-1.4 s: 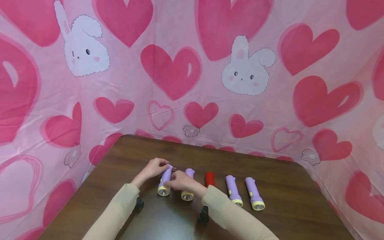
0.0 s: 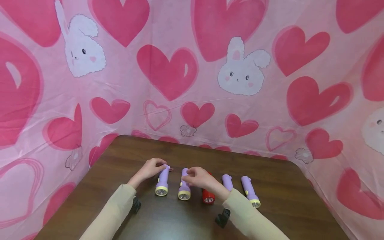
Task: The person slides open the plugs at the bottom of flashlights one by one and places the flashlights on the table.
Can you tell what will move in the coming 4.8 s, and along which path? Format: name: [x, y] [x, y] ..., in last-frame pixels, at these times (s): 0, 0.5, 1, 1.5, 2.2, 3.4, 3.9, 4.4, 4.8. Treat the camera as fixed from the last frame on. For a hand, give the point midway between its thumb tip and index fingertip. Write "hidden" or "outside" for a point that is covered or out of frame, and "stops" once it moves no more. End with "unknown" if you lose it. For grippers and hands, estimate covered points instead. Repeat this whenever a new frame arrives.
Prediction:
right hand: [184, 178] [188, 182] [188, 186] [186, 192] stops

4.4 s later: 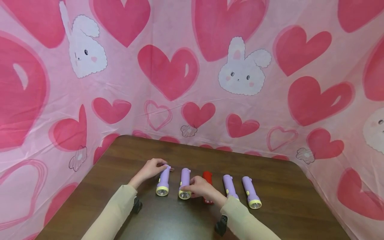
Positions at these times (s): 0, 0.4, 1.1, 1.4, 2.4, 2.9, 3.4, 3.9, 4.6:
purple flashlight with yellow rim: [185, 183] [185, 183] [185, 182] [185, 181] [185, 179] [185, 176] stops
left hand: [166, 167] [166, 167] [166, 166] [165, 165] [174, 161] [178, 161] [181, 161] [182, 161] [184, 162]

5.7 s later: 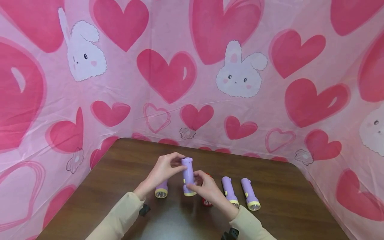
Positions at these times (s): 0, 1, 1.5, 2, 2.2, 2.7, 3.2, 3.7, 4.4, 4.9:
left hand: [186, 165] [186, 167] [186, 170] [186, 169] [187, 169] [186, 169] [187, 170] stops

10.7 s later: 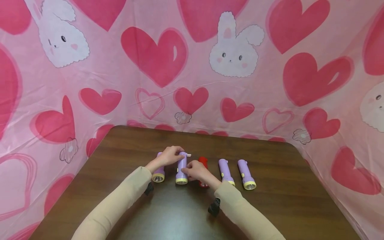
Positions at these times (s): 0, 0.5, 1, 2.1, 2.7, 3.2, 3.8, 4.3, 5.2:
right hand: [183, 172] [182, 172] [182, 173] [182, 173] [187, 167] [194, 164] [205, 164] [208, 168] [207, 175]

